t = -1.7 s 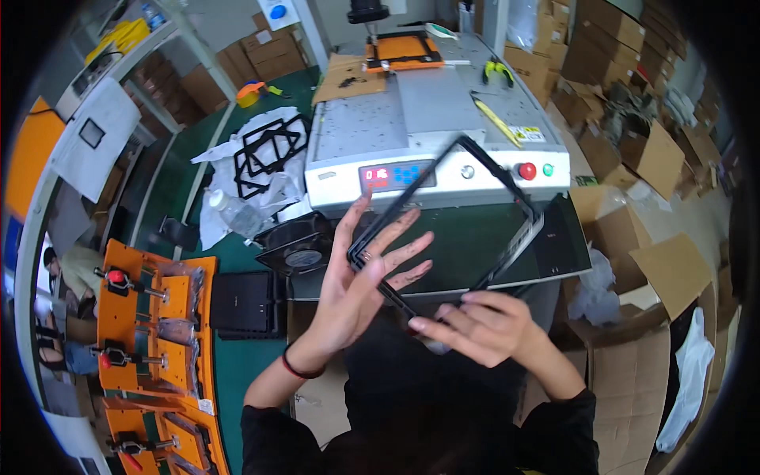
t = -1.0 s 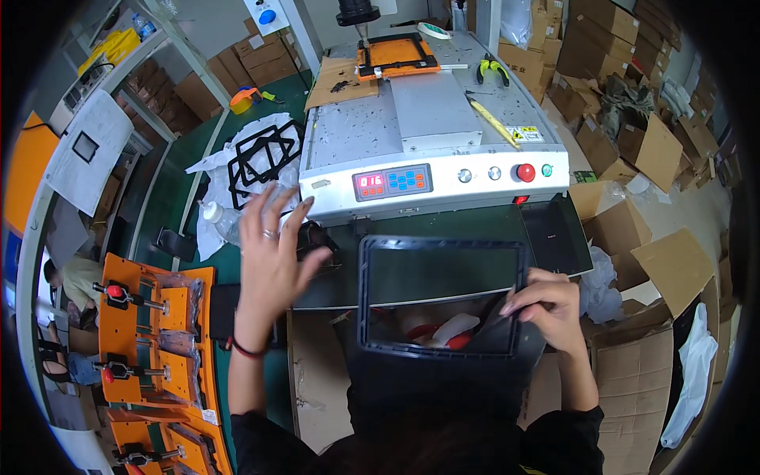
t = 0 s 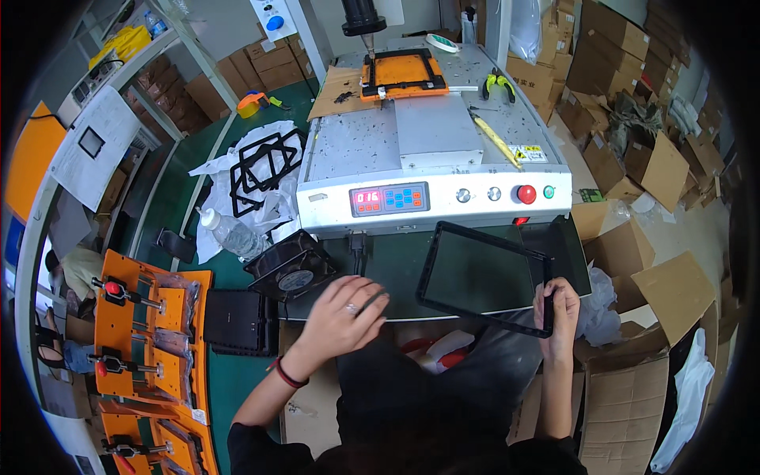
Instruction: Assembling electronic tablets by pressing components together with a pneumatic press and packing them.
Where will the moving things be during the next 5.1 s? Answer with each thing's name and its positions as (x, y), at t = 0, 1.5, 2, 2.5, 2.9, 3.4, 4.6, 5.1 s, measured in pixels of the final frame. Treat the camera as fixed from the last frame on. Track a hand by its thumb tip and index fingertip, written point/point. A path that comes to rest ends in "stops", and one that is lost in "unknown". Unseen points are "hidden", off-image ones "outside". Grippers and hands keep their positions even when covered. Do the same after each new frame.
black plastic tablet frame: (486, 279) (503, 345) (500, 350) (550, 169) (412, 97) (408, 103) stops
black plastic tablet frame: (400, 71) (402, 80) (402, 79) (330, 222) (301, 388) (382, 320) (424, 333) (400, 322)
black tablet back panel: (558, 247) (558, 247) (558, 247) hidden hidden hidden (550, 269) (511, 329)
left hand: (373, 317)/(377, 297) (434, 83)/(368, 64) (432, 79)/(370, 63) (331, 293)/(256, 206) (301, 432)/(296, 347) (403, 374)/(364, 300) (424, 327)/(457, 308) (398, 353)/(426, 285)
right hand: (562, 287)/(541, 297) (560, 351)/(544, 359) (559, 353)/(543, 362) (603, 241)/(591, 239) (416, 116)/(419, 112) (439, 169)/(432, 131) (535, 306)/(583, 276) (510, 364)/(551, 299)

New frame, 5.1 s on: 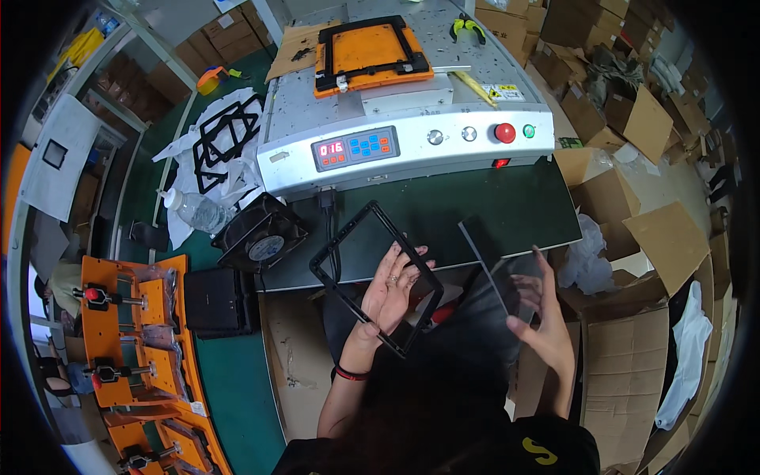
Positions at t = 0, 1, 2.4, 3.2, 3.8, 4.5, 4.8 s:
black plastic tablet frame: (376, 279) (390, 280) (421, 278) (427, 279) (367, 271) (387, 305) (360, 317)
black tablet back panel: (501, 279) (403, 280) (421, 279) (428, 281) (367, 274) (389, 306) (361, 319)
left hand: (381, 314)/(404, 237) (391, 335)/(414, 236) (399, 282)/(399, 260) (403, 283)/(402, 260) (340, 284)/(342, 263) (369, 286)/(377, 281) (330, 299)/(341, 302)
right hand: (504, 317)/(541, 245) (423, 349)/(469, 266) (450, 276)/(449, 250) (460, 271)/(454, 255) (519, 156)/(536, 136) (396, 266)/(391, 243) (359, 292)/(362, 230)

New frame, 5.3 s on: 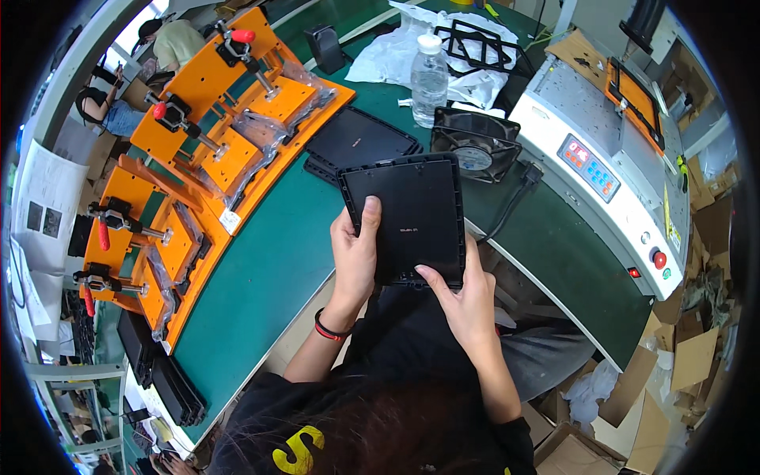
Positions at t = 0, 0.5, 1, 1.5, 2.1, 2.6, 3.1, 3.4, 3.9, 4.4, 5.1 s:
black plastic tablet frame: (404, 222) (353, 219) (331, 194) (335, 203) (323, 210) (274, 263) (294, 250) (282, 246) stops
black tablet back panel: (406, 226) (354, 221) (331, 194) (335, 203) (323, 210) (274, 263) (294, 250) (282, 246) stops
assembled black tablet casing: hidden hidden hidden hidden (188, 259) (188, 259) (188, 259) (188, 259) (187, 263) (179, 265) (212, 315)
red-handled toggle clamp lever: (103, 230) (103, 230) (103, 230) (103, 230) (105, 219) (84, 186) stops
left hand: (374, 199)/(389, 196) (301, 208)/(325, 195) (217, 182)/(195, 161) (180, 76)/(186, 52) (101, 207)/(100, 203) (77, 141)/(81, 131) (169, 290)/(165, 279) (172, 282)/(167, 280) (170, 287)/(164, 285) stops
right hand: (423, 269)/(453, 224) (383, 278)/(395, 239) (362, 251)/(357, 229) (365, 250)/(359, 232) (364, 253)/(357, 235) (309, 285)/(298, 272) (322, 274)/(316, 254) (262, 290)/(253, 271) (208, 269)/(199, 259) (197, 265)/(183, 258) (284, 352)/(261, 343)

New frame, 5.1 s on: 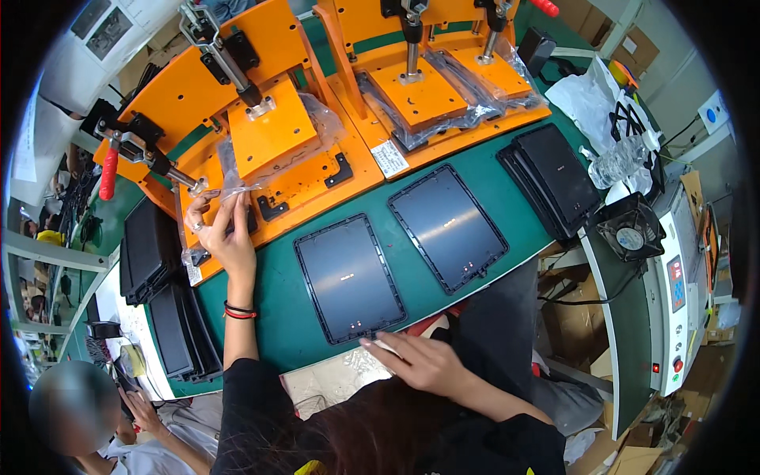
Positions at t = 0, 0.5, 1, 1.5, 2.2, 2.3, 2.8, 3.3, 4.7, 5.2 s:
black plastic tablet frame: (448, 228) (443, 233) (310, 176) (310, 176) (284, 183) (287, 183) (297, 183) (289, 188) (298, 183) hidden
black tablet back panel: (448, 228) (443, 233) (310, 176) (310, 176) (284, 183) (287, 183) (297, 183) (289, 188) (298, 183) hidden
red-handled toggle clamp lever: outside outside outside outside outside outside outside outside outside (204, 24)
left hand: (238, 199)/(233, 192) (239, 198)/(233, 191) (238, 200)/(232, 192) (241, 199)/(235, 191) (241, 199)/(234, 191) (241, 199)/(233, 190) (243, 198)/(232, 191) (244, 199)/(234, 194) (242, 236)/(221, 231) (223, 231)/(206, 221)
right hand: (396, 345)/(378, 328) (444, 291)/(516, 224) (295, 219)/(334, 141) (300, 216)/(337, 140) (309, 206)/(354, 135) (315, 202)/(364, 130) (327, 203)/(374, 138) (311, 202)/(358, 123) outside (133, 77)/(149, 52)

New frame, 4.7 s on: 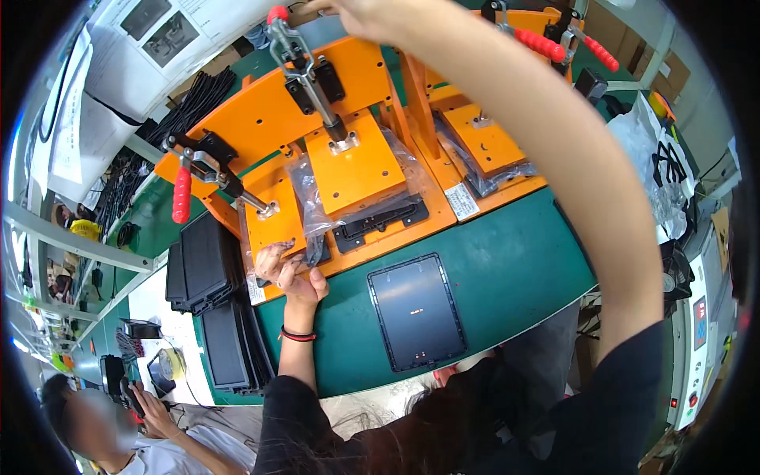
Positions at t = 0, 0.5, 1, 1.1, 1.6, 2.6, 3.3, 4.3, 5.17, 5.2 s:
assembled black tablet casing: (416, 312) (416, 312) (416, 312) (416, 312) (408, 304) (573, 340) (609, 213) (636, 244) hidden hidden
red-handled toggle clamp lever: (278, 17) (293, 50) (318, 107) (318, 107) (318, 107) (318, 107) (318, 107) hidden hidden hidden
left hand: (316, 265)/(294, 258) (296, 258)/(279, 247) (293, 246)/(278, 233) (288, 249)/(274, 233) (284, 250)/(272, 233) (505, 343)/(591, 310) (574, 206)/(633, 189) (597, 268)/(654, 233) (622, 415)/(647, 424) (623, 414)/(647, 423)
right hand: outside (221, 100)/(231, 71) (398, 336)/(449, 275) (384, 367)/(435, 306) (393, 352)/(430, 283) (606, 336)/(556, 329) (575, 350)/(560, 339) (572, 351)/(565, 343) unknown

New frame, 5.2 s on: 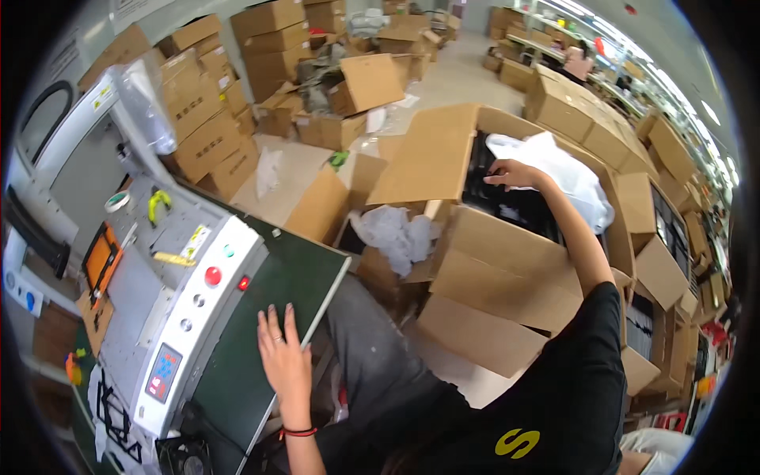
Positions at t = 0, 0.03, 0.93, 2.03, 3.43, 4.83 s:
crumpled white plastic wrap: (394, 235) (394, 235) (397, 228) (417, 221) stops
bunch of black back panels: (351, 237) (351, 237) (351, 237) (351, 237) (356, 229) (295, 158)
left hand: (306, 350)/(287, 309) (305, 349)/(286, 309) (304, 360)/(290, 316) (297, 357)/(294, 342) (287, 368)/(285, 348) (303, 339)/(290, 306)
right hand: (489, 173)/(503, 182) (481, 174)/(496, 178) (357, 240)/(358, 240) (392, 260)/(403, 239) (352, 265)/(355, 239) (330, 159)/(327, 166)

